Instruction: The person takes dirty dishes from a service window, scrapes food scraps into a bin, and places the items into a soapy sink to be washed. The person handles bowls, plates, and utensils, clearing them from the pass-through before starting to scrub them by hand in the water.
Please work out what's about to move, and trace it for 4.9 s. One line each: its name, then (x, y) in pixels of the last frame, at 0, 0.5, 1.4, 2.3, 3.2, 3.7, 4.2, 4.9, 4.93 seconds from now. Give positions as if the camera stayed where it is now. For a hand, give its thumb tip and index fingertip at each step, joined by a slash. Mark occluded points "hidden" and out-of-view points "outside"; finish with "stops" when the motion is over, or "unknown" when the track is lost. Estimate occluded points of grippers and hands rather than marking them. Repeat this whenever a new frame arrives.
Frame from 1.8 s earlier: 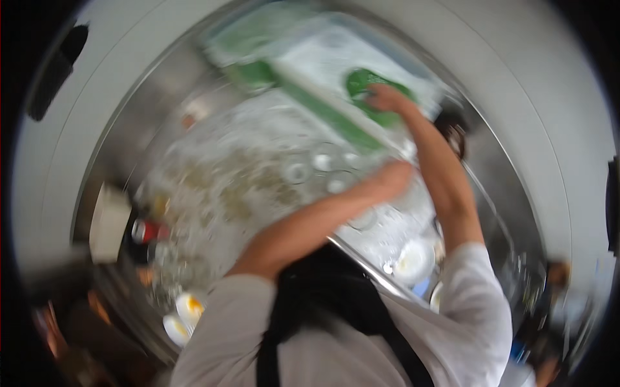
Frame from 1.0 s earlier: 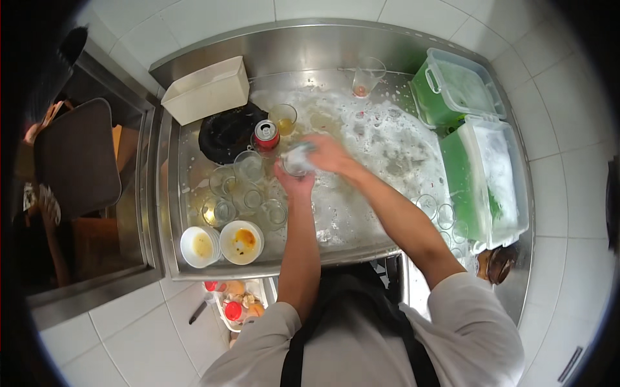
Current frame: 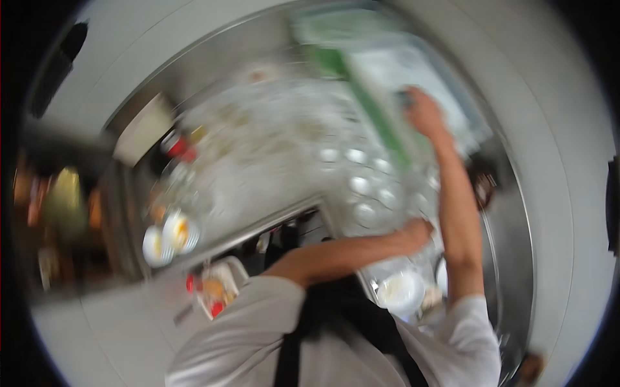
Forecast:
blue-green sponge: (405, 98) (193, 202) (384, 94) (215, 159) (332, 63) (192, 177) (261, 117) (277, 70) (234, 92)
clear drinking glass: (216, 204) (217, 203) (288, 173) hidden hidden hidden hidden hidden hidden
clear drinking glass: hidden (172, 196) hidden (202, 172) (337, 115) hidden hidden hidden hidden
clear drinking glass: (182, 172) (182, 172) (182, 172) (182, 172) (182, 172) (190, 181) (268, 135) hidden hidden
left hand: (424, 232)/(423, 232) (216, 211)/(230, 197) (286, 172)/(289, 168) (202, 173)/(209, 164) (338, 114)/(346, 118) (188, 181)/(189, 164) (270, 137)/(273, 130) (237, 121)/(249, 113) (224, 128)/(236, 117)
right hand: (407, 106)/(404, 92) (204, 192)/(194, 194) (375, 114)/(379, 104) (214, 159)/(216, 149) (333, 80)/(330, 66) (198, 173)/(197, 168) (253, 127)/(254, 119) (288, 83)/(276, 71) (251, 95)/(240, 86)

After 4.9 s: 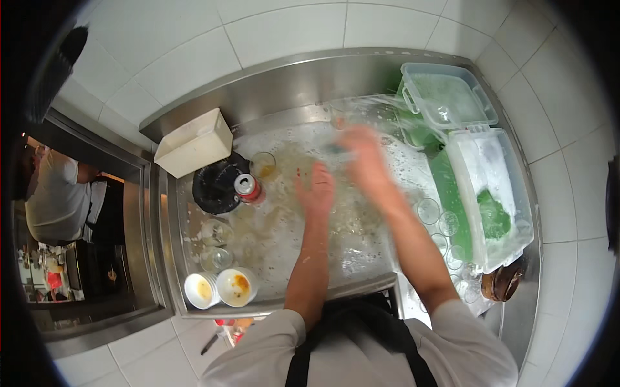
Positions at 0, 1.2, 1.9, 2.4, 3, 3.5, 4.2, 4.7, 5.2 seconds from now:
blue-green sponge: (336, 148) (439, 201) (466, 263) (386, 174) (427, 174) (500, 198) (355, 180) (382, 180) (493, 177)
clear glass with yellowish residue: (263, 165) (401, 206) (384, 196) (375, 191) (427, 190) (422, 209) stops
clear drinking glass: (217, 233) hidden hidden (223, 221) (215, 184) (346, 195) (311, 188) (368, 180) (412, 172)
left hand: (303, 177)/(319, 166) (372, 190)/(376, 178) (336, 234)/(339, 220) (223, 227)/(228, 202) (225, 169)/(210, 164) (363, 189)/(339, 169) (310, 167)/(322, 168) (357, 171)/(358, 161) (420, 175)/(412, 174)
right hand: (356, 160)/(346, 144) (419, 200)/(413, 187) (477, 264)/(472, 255) (387, 187)/(383, 170) (426, 189)/(424, 174) (510, 195)/(514, 190) (338, 192)/(340, 178) (390, 168)/(387, 169) (500, 202)/(504, 193)

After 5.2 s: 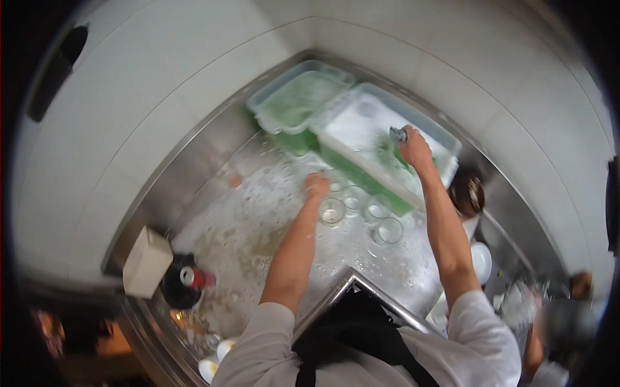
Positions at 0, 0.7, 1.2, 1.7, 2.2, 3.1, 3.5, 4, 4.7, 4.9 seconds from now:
blue-green sponge: (398, 135) (226, 276) (403, 302) (346, 304) (305, 284) (385, 250) (440, 265) (437, 132) (207, 322) (231, 322)
red soda can: (196, 278) (308, 286) (387, 281) (338, 301) hidden hidden hidden hidden hidden hidden
stack of white bowls with orange sauce: (229, 350) (229, 350) (229, 350) (229, 350) (229, 350) (229, 350) (229, 350) (229, 350) (238, 317) (241, 296)
clear drinking glass: hidden (229, 275) (218, 204) (265, 235) (299, 280) (352, 244) (424, 266) (453, 246) stops
clear drinking glass: (217, 329) (217, 329) hidden hidden hidden hidden hidden hidden hidden (235, 328)
left hand: (345, 178)/(340, 181) (220, 263)/(222, 249) (232, 201)/(205, 196) (260, 224)/(243, 217) (294, 264)/(299, 258) (348, 244)/(351, 234) (420, 265)/(420, 258) (311, 290)/(320, 282) (254, 324)/(254, 316) (240, 323)/(240, 309)
right hand: (418, 150)/(418, 140) (218, 268)/(208, 249) (399, 290)/(406, 270) (342, 309)/(354, 293) (307, 284)/(303, 272) (378, 250)/(384, 250) (434, 271)/(446, 262) (431, 139)/(436, 125) (215, 323)/(208, 321) (232, 318)/(230, 317)

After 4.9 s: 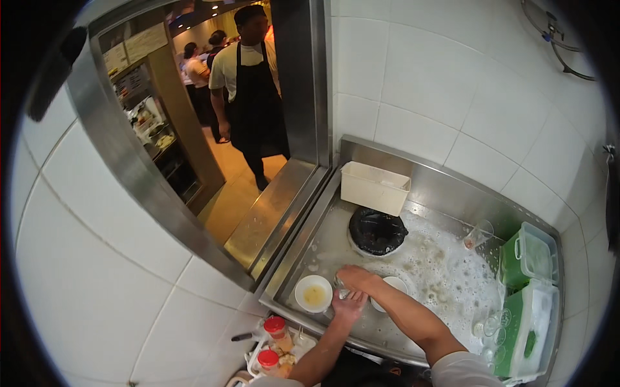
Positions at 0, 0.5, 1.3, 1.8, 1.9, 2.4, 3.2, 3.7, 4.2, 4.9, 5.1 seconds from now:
blue-green sponge: (340, 281) (454, 253) (522, 319) (528, 255) (500, 225) (476, 236) (465, 251) (525, 304) (547, 323) hidden hidden
tall clear cup: (478, 235) (478, 235) (478, 235) (478, 235) (481, 227) (473, 252) (433, 237) (454, 302) (482, 340) stops
stack of white bowls with orange sauce: (390, 293) (390, 293) (390, 293) (390, 293) (390, 293) (390, 293) (390, 293) (390, 293) (390, 293) (391, 287) (372, 278)
clear drinking glass: (344, 288) (455, 245) (482, 313) (474, 361) (479, 362) stops
left hand: (337, 287)/(351, 281) (445, 233)/(447, 238) (471, 310)/(472, 304) (473, 353)/(472, 353) (483, 316)/(482, 318) (479, 238)/(479, 244) (444, 243)/(447, 237) (451, 293)/(453, 291) (479, 332)/(473, 331) (385, 292)/(374, 280) (358, 288)/(347, 264)
right hand: (347, 280)/(345, 277) (437, 252)/(437, 243) (526, 310)/(522, 311) (527, 259)/(532, 254) (503, 230)/(504, 222) (467, 256)/(467, 251) (481, 245)/(473, 242) (520, 304)/(528, 301) (545, 318)/(549, 316) (396, 288)/(389, 290) (378, 277)/(375, 282)

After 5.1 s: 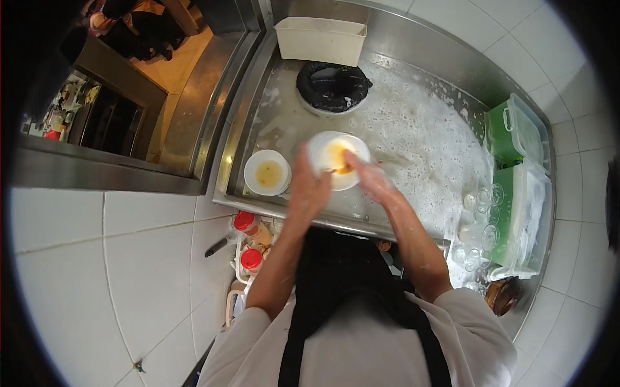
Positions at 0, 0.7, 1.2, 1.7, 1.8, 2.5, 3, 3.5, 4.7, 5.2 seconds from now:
stack of white bowls with orange sauce: (337, 160) (254, 175) (326, 173) (466, 329) (451, 355) (424, 373) (439, 375) (439, 375) hidden hidden
left hand: (322, 173)/(302, 146) (277, 170)/(275, 154) (401, 181)/(400, 168) (467, 320)/(469, 313) (458, 346)/(460, 341) (432, 362)/(426, 364) (434, 355)/(438, 349) (443, 214)/(446, 201) (299, 266)/(297, 254) (264, 200)/(263, 193)
right hand: (344, 158)/(343, 162) (286, 182)/(274, 159) (330, 171)/(340, 143) (474, 358)/(482, 350) (461, 378)/(466, 367) (432, 382)/(429, 376) outside outside (417, 247)/(413, 237) (310, 175)/(315, 160)

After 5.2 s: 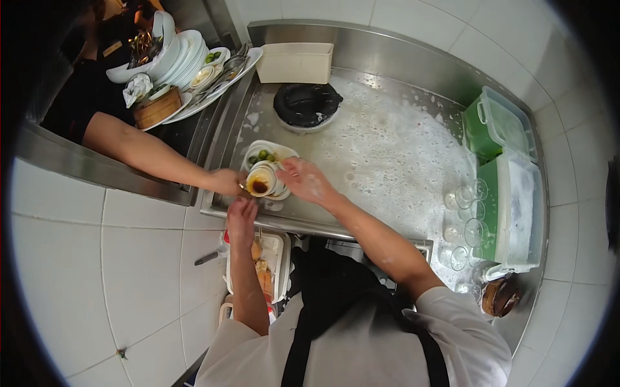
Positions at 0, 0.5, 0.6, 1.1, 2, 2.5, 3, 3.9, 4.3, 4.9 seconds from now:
square white dish with sauce: (270, 166) (289, 151) (289, 154) (400, 158) (421, 156) (421, 156) (421, 156) (421, 156) (421, 156) (443, 133)
stack of small sauce dishes: (263, 181) (290, 152) (285, 157) (409, 154) (448, 138) (447, 132) (447, 132) (452, 138) (458, 117) (333, 171)
small dish for limes: (262, 157) (284, 135) (285, 138) (336, 140) (414, 149) (348, 78) (410, 110) (446, 135) (443, 110) (321, 179)
plate with bamboo steamer: (157, 106) (157, 106) (157, 106) (157, 106) (157, 106) (157, 106) (326, 149) (405, 100) stops
left hand: (246, 198)/(247, 194) (272, 161)/(267, 156) (276, 157)/(273, 152) (371, 148)/(370, 139) (405, 144)/(408, 143) (268, 147)/(257, 134) (302, 164)/(296, 156) (449, 129)/(433, 135) (445, 116)/(447, 118) (330, 184)/(331, 181)
right hand: (283, 171)/(290, 160) (283, 162)/(290, 139) (287, 167)/(290, 148) (402, 158)/(402, 147) (441, 147)/(449, 144) (352, 87)/(347, 83) (417, 116)/(422, 108) (437, 135)/(432, 139) (457, 134)/(468, 134) (439, 145)/(434, 143)

